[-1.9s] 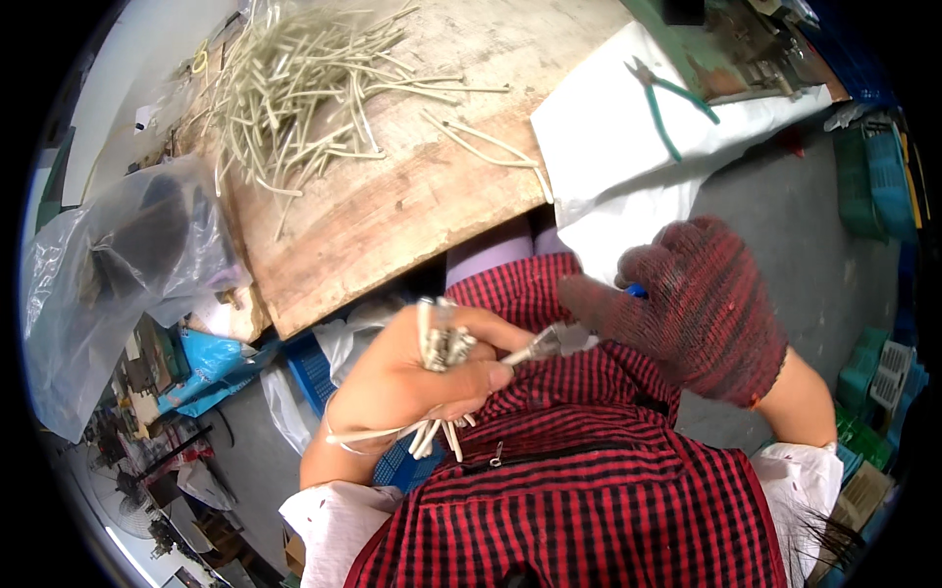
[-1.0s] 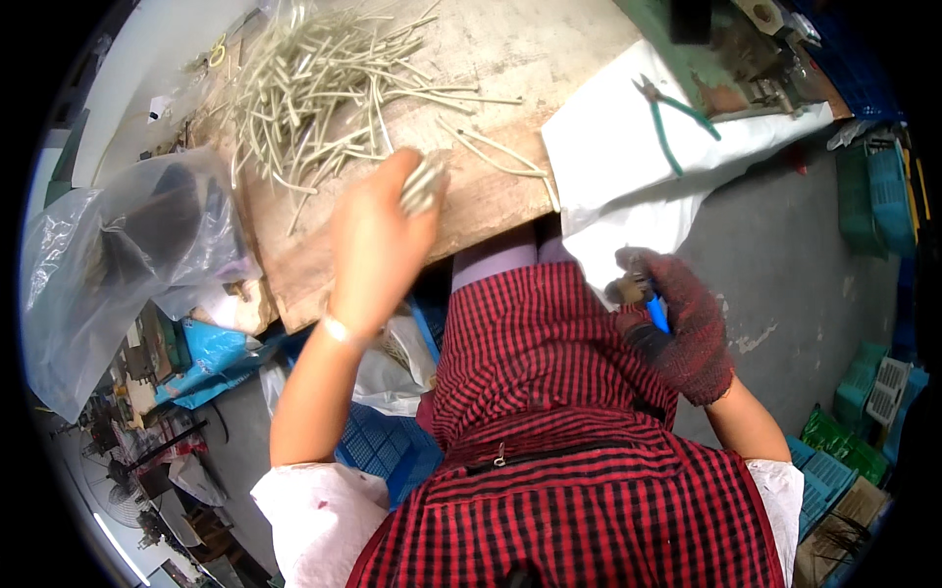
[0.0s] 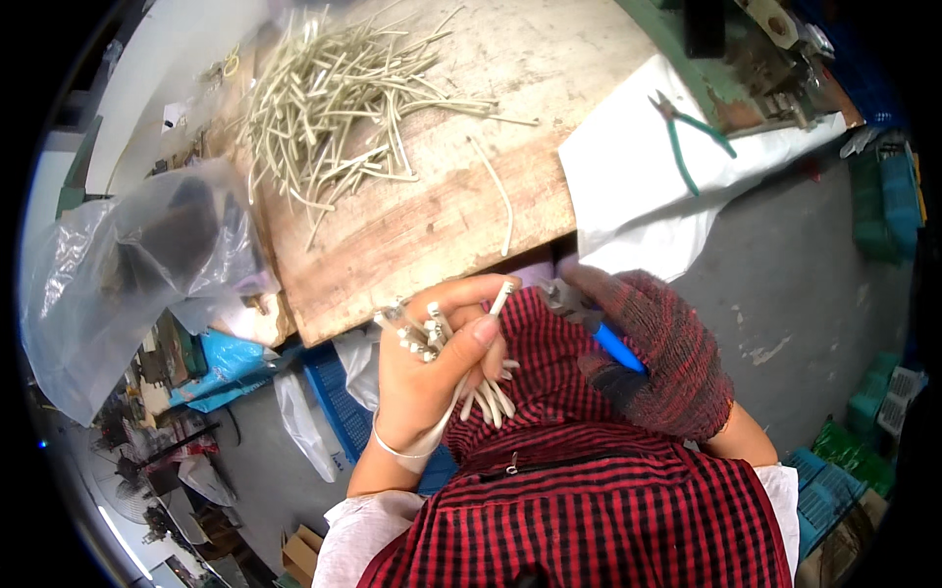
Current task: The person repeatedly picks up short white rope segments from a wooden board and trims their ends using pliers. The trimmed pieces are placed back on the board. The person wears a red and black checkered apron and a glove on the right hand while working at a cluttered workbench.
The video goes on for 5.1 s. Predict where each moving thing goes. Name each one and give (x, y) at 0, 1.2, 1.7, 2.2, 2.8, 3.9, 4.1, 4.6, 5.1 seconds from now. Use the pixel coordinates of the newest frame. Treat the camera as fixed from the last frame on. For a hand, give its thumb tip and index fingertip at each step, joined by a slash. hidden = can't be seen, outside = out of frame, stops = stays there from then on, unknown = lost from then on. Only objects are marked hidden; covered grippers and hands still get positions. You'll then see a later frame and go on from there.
blue-handled pliers: (592, 322) (625, 355) (635, 331) (614, 313) (593, 333) (632, 333) (667, 320) (649, 293) (630, 331)
thick bundle of white rope segments: (449, 360) (474, 387) (475, 134) (461, 252) (463, 380) (475, 369) (512, 149) (425, 300) (468, 350)
white rope segment: (493, 313) (545, 376) hidden hidden hidden hidden hidden hidden hidden
white rope segment: (500, 191) (500, 191) (500, 191) (516, 208) (515, 342) (540, 334) hidden hidden hidden
white rope segment: (487, 115) (487, 115) (487, 115) (487, 115) (487, 115) (487, 115) (529, 125) (486, 238) (495, 334)
left hand: (494, 324)/(499, 277) (530, 377)/(546, 348) (482, 146)/(453, 150) (517, 235)/(499, 205) (519, 363)/(527, 312) (536, 338)/(547, 307) (505, 162)/(513, 142) (456, 199)/(443, 197) (505, 319)/(509, 304)
right hand: (594, 355)/(578, 272) (642, 351)/(618, 308) (625, 354)/(620, 296) (604, 360)/(595, 300) (632, 337)/(591, 277) (646, 344)/(625, 292) (649, 339)/(643, 280) (648, 314)/(618, 287) (615, 368)/(600, 287)

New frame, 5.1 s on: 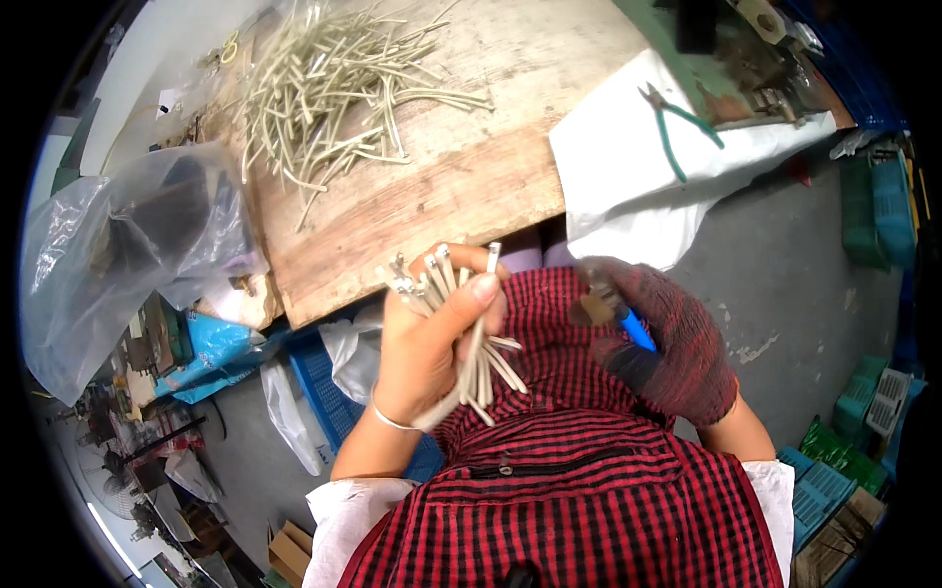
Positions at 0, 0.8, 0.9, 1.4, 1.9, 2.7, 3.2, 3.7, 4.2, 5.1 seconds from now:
blue-handled pliers: (620, 310) (610, 346) (608, 348) (648, 309) (656, 318) (565, 293) (580, 311) (594, 341) (606, 365) (590, 328)
thick bundle of white rope segments: (456, 323) (475, 367) (478, 369) (409, 359) hidden hidden hidden hidden hidden hidden
white rope segment: (484, 301) (542, 373) (544, 373) hidden hidden hidden hidden hidden hidden hidden
white rope segment: hidden hidden hidden hidden hidden hidden (475, 363) (517, 366) (529, 393) (426, 327)
white rope segment: hidden hidden hidden hidden hidden (474, 135) (474, 135) (474, 135) (474, 135) (472, 351)
left hand: (494, 292)/(498, 278) (524, 397)/(537, 367) (526, 402)/(541, 370) (453, 359)/(456, 328) (391, 366)/(387, 353) (449, 140)/(453, 120) (507, 322)/(514, 277) (512, 383)/(533, 349) (519, 410)/(545, 375) (492, 305)/(495, 259)
right hand: (604, 347)/(589, 266) (633, 313)/(603, 290) (631, 315)/(607, 295) (624, 331)/(614, 283) (629, 339)/(629, 289) (577, 315)/(543, 293) (595, 344)/(571, 265) (631, 338)/(591, 306) (634, 344)/(601, 329) (587, 369)/(574, 294)

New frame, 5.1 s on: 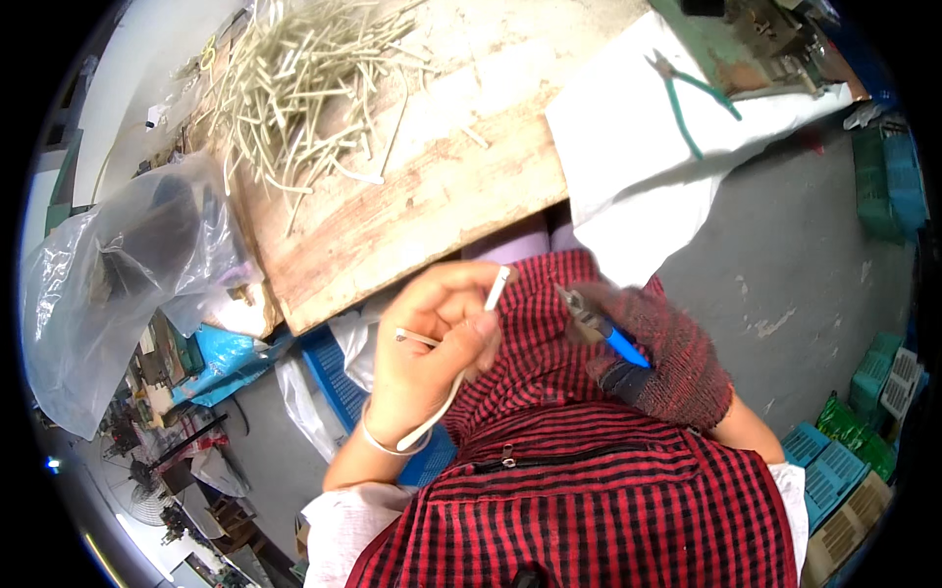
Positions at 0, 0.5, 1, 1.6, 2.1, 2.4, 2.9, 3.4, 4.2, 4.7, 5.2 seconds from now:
blue-handled pliers: (601, 323) (587, 330) (615, 365) (620, 341) (650, 316) (632, 303) (580, 328) (609, 363) (668, 304) (670, 275) (576, 330)
small bundle of white rope segments: hidden hidden hidden hidden hidden (461, 301) (451, 364) (466, 390) (394, 310) (495, 218) (440, 379)
white rope segment: (419, 338) (426, 353) (466, 382) (473, 369) hidden hidden hidden hidden hidden hidden hidden
white rope segment: (468, 365) (468, 389) (537, 400) (535, 369) hidden hidden hidden hidden hidden hidden hidden
white rope segment: (459, 123) (459, 123) (459, 123) (459, 123) (485, 222) (500, 282) (465, 384) (532, 394) hidden hidden hidden
white rope segment: (397, 126) (397, 126) (397, 126) (397, 126) (397, 126) (397, 126) (397, 126) (397, 126) (397, 126) (524, 179) (457, 401)
left hand: (489, 310)/(491, 258) (499, 361)/(521, 315) (519, 428)/(555, 387) (528, 383)/(554, 348) (463, 134)/(494, 108) (511, 277)/(509, 229) (499, 348)/(519, 308) (519, 419)/(545, 385) (432, 286)/(433, 264) (490, 184)/(509, 163) (494, 350)/(507, 304)
right hand: (598, 366)/(582, 287) (608, 349)/(570, 295) (649, 317)/(615, 314) (641, 333)/(615, 295) (642, 332)/(641, 274) (617, 353)/(613, 279) (607, 353)/(565, 289) (638, 333)/(603, 320) (654, 315)/(639, 264) (643, 334)/(640, 270) (605, 354)/(560, 272)

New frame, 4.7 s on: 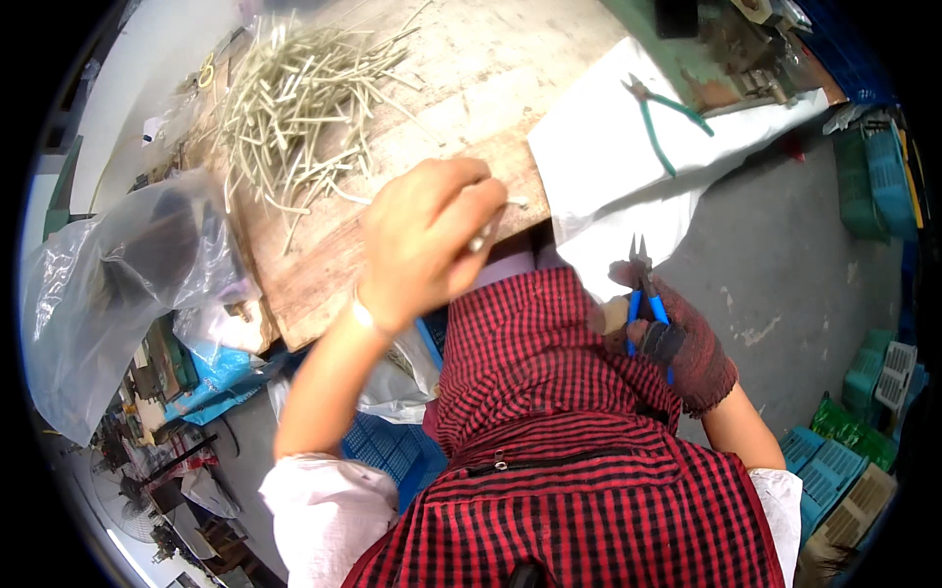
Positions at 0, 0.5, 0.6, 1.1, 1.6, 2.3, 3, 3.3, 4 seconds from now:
blue-handled pliers: (645, 285) (556, 338) (556, 343) (590, 373) (660, 286) (543, 336) (576, 368) (586, 370) (584, 358)
small bundle of white rope segments: (478, 240) (432, 388) (432, 389) (459, 396) (422, 222) (418, 385) (433, 401) (456, 398) (445, 399)
white rope segment: (503, 203) (449, 406) (450, 410) (519, 405) hidden hidden hidden hidden hidden
white rope segment: hidden (401, 124) (401, 124) (401, 124) (401, 124) (434, 398) (496, 403) (511, 404) (506, 384)
left hand: (474, 208)/(490, 188) (481, 360)/(491, 317) (485, 366)/(497, 327) (515, 431)/(535, 393) (436, 214)/(436, 197) (456, 351)/(467, 312) (493, 416)/(514, 391) (505, 425)/(527, 393) (501, 392)/(524, 372)
right hand: (622, 342)/(617, 282) (585, 360)/(539, 285) (589, 366)/(541, 300) (617, 334)/(582, 329) (632, 323)/(631, 270) (562, 360)/(524, 290) (609, 337)/(570, 332) (622, 338)/(585, 333) (620, 349)/(577, 324)

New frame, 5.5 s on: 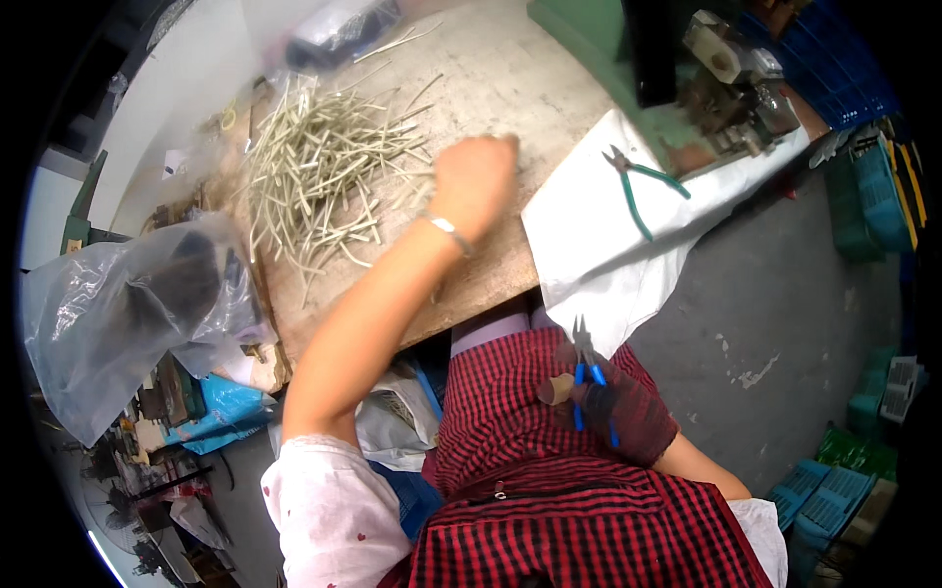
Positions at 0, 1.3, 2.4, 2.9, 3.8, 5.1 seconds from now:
blue-handled pliers: (587, 360) (567, 408) (575, 402) (568, 401) (572, 414) (553, 371)
white rope segment: hidden (504, 435) (500, 426) (508, 426) (511, 445) (467, 426)
left hand: (501, 172)/(499, 162) (490, 448)/(515, 424) (493, 438)/(514, 412) (499, 443)/(520, 424) (499, 455)/(524, 436) (489, 399)/(498, 356)
right hand: (574, 396)/(559, 359) (593, 377)/(559, 372) (586, 399)/(554, 379) (595, 381)/(564, 379) (593, 390)/(566, 389) (569, 392)/(534, 333)

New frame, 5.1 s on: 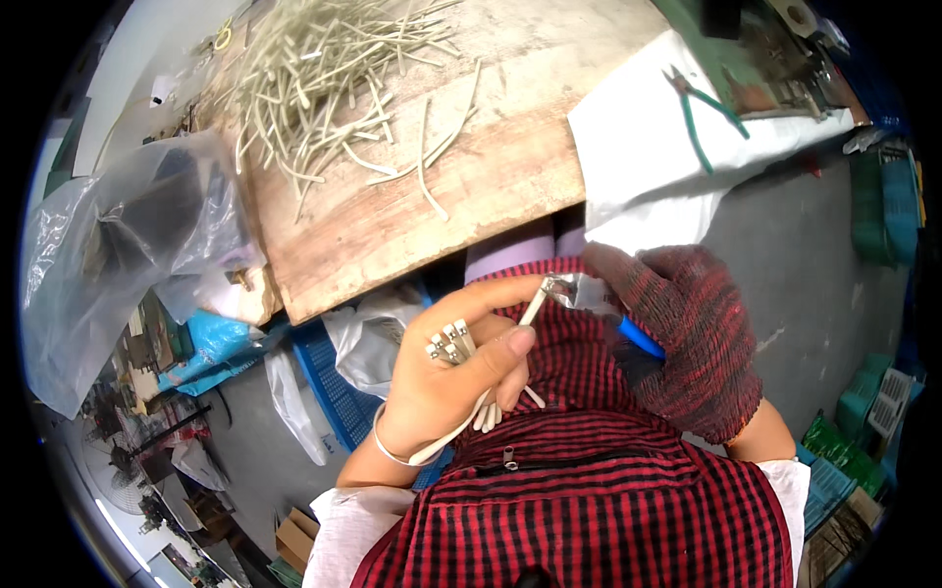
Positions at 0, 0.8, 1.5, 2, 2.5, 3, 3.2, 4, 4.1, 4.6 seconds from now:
blue-handled pliers: (606, 306) (623, 362) (687, 281) (584, 248) (611, 253) (577, 253) (592, 323) (613, 352) (616, 357) (627, 349)
small bundle of white rope segments: (467, 367) (482, 382) (525, 386) (439, 304) (414, 120) (387, 334) (404, 346) (453, 352) (461, 357) (454, 349)
white rope segment: (497, 370) (544, 390) (516, 392) hidden hidden hidden hidden hidden hidden hidden
white rope segment: (421, 162) (421, 162) (421, 162) (421, 162) (423, 187) (447, 381) (462, 386) (532, 380) (535, 383) (539, 372)
left hand: (529, 336)/(539, 282) (533, 413)/(559, 375) (541, 351)/(562, 340) (301, 219)/(342, 226) (413, 127)/(395, 127) (479, 314)/(495, 245) (488, 329)/(507, 272) (521, 398)/(543, 373) (525, 405)/(545, 377) (532, 399)/(550, 366)
right hand: (619, 333)/(591, 254) (655, 328)/(621, 317) (655, 312)/(659, 267) (597, 264)/(549, 239) (627, 264)/(589, 243) (577, 308)/(553, 248) (592, 364)/(571, 252) (645, 326)/(613, 304) (643, 325)/(616, 308) (642, 336)/(621, 311)

